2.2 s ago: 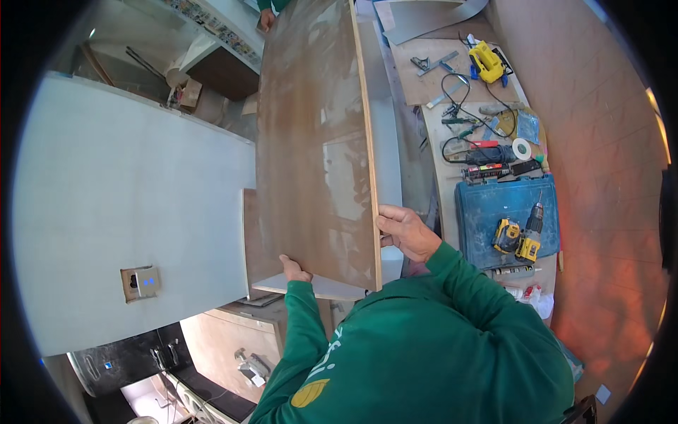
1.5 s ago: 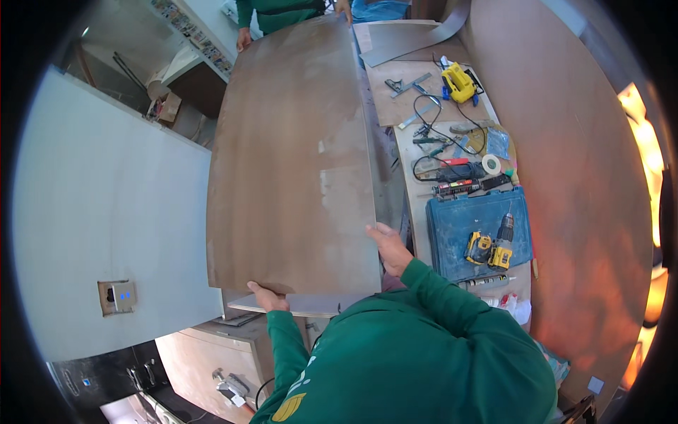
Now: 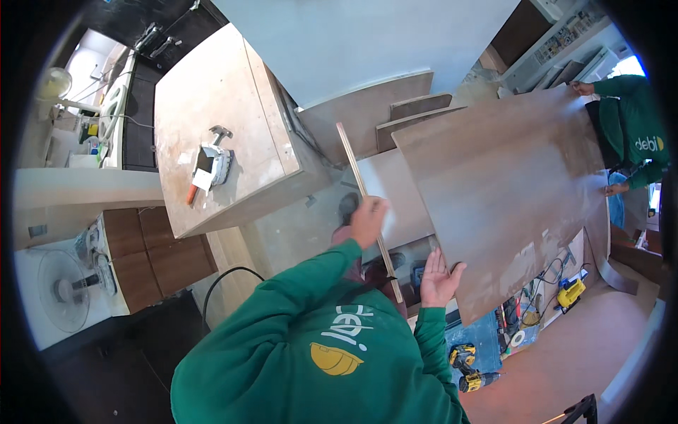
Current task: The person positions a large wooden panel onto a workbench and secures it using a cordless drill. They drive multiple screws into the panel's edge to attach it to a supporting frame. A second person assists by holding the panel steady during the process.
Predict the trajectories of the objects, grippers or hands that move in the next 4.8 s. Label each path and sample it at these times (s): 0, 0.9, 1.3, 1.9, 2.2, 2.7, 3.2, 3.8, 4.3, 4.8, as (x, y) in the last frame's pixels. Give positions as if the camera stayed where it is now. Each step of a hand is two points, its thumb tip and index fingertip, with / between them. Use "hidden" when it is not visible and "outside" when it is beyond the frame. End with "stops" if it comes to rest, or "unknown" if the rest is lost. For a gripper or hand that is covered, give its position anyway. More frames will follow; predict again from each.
large brown wooden panel: (503, 191) (514, 202) (509, 202) (509, 171) (539, 173) (542, 198) (555, 205) (548, 195) (560, 214) (603, 203)
left hand: (385, 203)/(380, 202) (351, 157)/(337, 143) (350, 153)/(338, 131) (358, 153)/(357, 139) (430, 154)/(441, 166) (439, 189)/(444, 198) (446, 198)/(453, 209) (416, 97)/(434, 114) (420, 84)/(434, 100) (409, 140)/(419, 155)
right hand: (468, 265)/(450, 249) (475, 286)/(466, 279) (474, 285)/(467, 278) (469, 270)/(456, 256) (463, 259)/(451, 243) (458, 275)/(446, 258) (422, 278)/(421, 264) (552, 271)/(548, 260) (563, 294)/(558, 276) (583, 252)/(578, 237)

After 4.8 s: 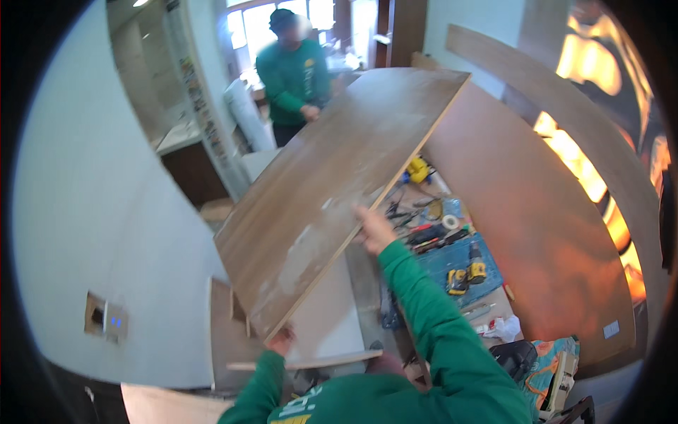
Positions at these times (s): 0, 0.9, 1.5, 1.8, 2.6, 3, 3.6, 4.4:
large brown wooden panel: (328, 180) (428, 136) (406, 151) (384, 174) (325, 252) (303, 276) (312, 268) (315, 254)
left hand: (270, 321)/(282, 318) (420, 173)/(430, 174) (372, 201)/(381, 204) (338, 222)/(354, 221) (291, 304)/(299, 316) (256, 313)/(263, 318) (258, 301)/(264, 313) (259, 351)/(258, 355)
right hand: (354, 206)/(347, 208) (357, 241)/(353, 240) (547, 145)/(527, 148) (506, 203)/(492, 206) (430, 307)/(422, 310) (373, 356)/(369, 362) (392, 340)/(398, 340) (414, 329)/(412, 334)

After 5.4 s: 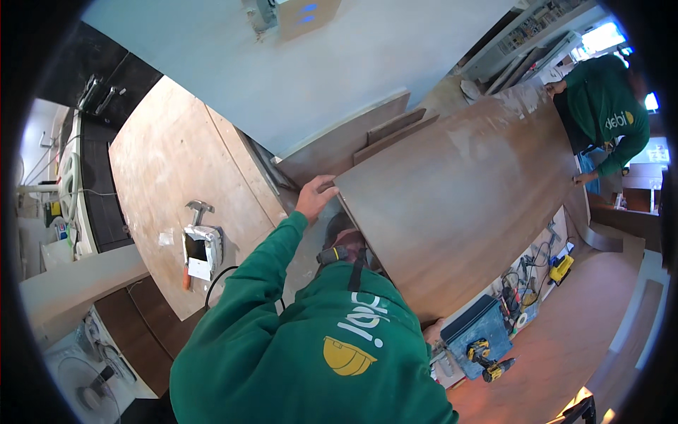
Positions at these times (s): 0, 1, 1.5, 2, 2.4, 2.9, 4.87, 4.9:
large brown wooden panel: (466, 196) (466, 192) (470, 193) (479, 196) (487, 195) (489, 200) (475, 192) (475, 191)
left hand: (337, 190)/(333, 178) (334, 179)/(331, 176) (337, 178)/(334, 173) (338, 187)/(343, 177) (338, 186)/(342, 178) (337, 186)/(343, 179) (309, 160)/(306, 157) (306, 157)/(303, 155)
right hand: (445, 317)/(437, 311) (439, 314)/(429, 317) (441, 314)/(429, 318) (425, 332)/(441, 324) (432, 331)/(448, 324) (444, 328)/(446, 328) (427, 319)/(416, 320) (430, 321)/(417, 321)

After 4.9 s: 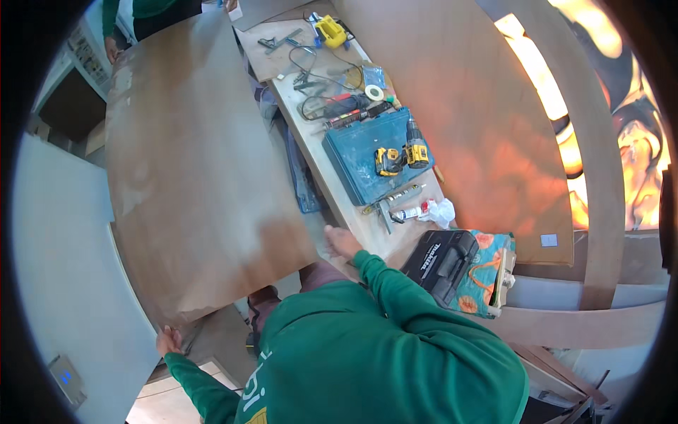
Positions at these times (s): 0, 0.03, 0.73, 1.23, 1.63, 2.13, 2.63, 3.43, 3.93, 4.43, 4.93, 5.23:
large brown wooden panel: (196, 159) (195, 159) (177, 167) stops
yellow and black cordless drill: (415, 148) (415, 148) (415, 148) (390, 132) (220, 243) (186, 292) (187, 306) (167, 331) (156, 330) (152, 325) (149, 336) (149, 335)
small dark screw: hidden hidden hidden hidden hidden hidden (215, 421) (182, 311) (176, 308) (175, 307) (177, 301) hidden
left hand: (164, 322)/(163, 323) (162, 324)/(162, 324) (197, 348)/(193, 352) (239, 423)/(233, 423) (233, 414)/(232, 412) (235, 422)/(234, 420) outside/(213, 417) (179, 317)/(179, 308) (174, 312)/(172, 305) (173, 313)/(172, 305) (175, 306)/(170, 299) (174, 301)/(173, 294)
right hand: (326, 231)/(328, 240) (330, 227)/(330, 238) (402, 147)/(411, 141) (368, 139)/(374, 137) (258, 239)/(249, 219) (218, 277)/(212, 255) (223, 293)/(217, 278) (194, 326)/(187, 316) (179, 323)/(174, 312) (173, 313)/(170, 308) (168, 320)/(160, 314) (169, 320)/(159, 313)

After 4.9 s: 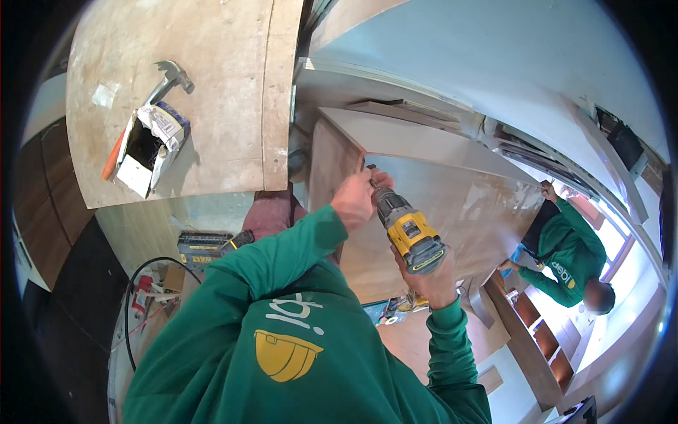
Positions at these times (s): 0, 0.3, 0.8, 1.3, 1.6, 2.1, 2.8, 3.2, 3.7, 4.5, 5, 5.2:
small dark screw: hidden hidden hidden hidden hidden (350, 181) hidden hidden hidden (347, 174) (360, 144) (361, 145)
left hand: (368, 170)/(378, 171) (371, 169)/(377, 171) (373, 171)/(377, 172) (371, 168)/(378, 172) (356, 183)/(352, 173) (358, 182)/(356, 171) (363, 167)/(363, 149) (363, 167)/(364, 150) (362, 167)/(364, 152) (356, 172)/(356, 167) (372, 161)/(370, 153) (372, 159)/(369, 151)

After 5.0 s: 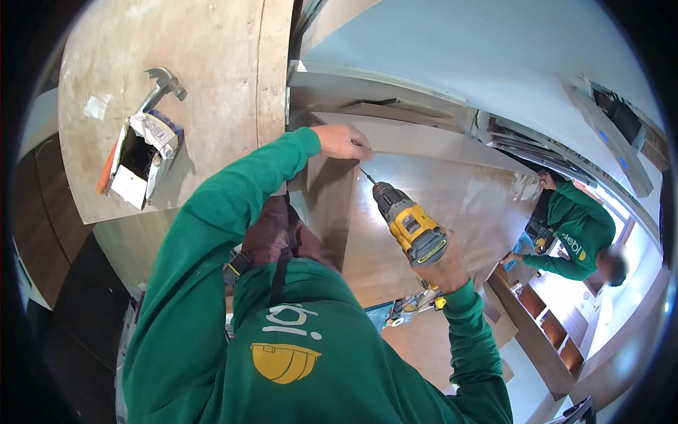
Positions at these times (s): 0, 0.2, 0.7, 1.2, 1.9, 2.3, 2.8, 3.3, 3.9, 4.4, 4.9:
yellow and black cordless drill: (410, 226) (410, 226) (407, 222) (405, 219) (400, 213) (399, 211) (399, 230) (346, 274) (343, 327) (322, 358) (323, 359)
small dark screw: (357, 143) (358, 144) (358, 144) hidden hidden hidden hidden hidden (193, 215) (310, 295) (317, 305)
left hand: (370, 159)/(367, 152) (370, 157)/(366, 150) (368, 158)/(364, 144) (369, 159)/(367, 142) (369, 159)/(370, 138) (372, 159)/(370, 136) (170, 162)/(168, 153) (161, 149)/(155, 147) (185, 209)/(195, 201) (314, 288)/(313, 288) (321, 298)/(321, 302)
right hand: (402, 247)/(409, 224) (400, 247)/(408, 224) (396, 244)/(407, 222) (396, 240)/(408, 219) (394, 234)/(406, 213) (398, 233)/(409, 213) (396, 251)/(399, 229) (342, 297)/(348, 276) (330, 339)/(337, 331) (313, 367)/(329, 352) (311, 369)/(328, 355)

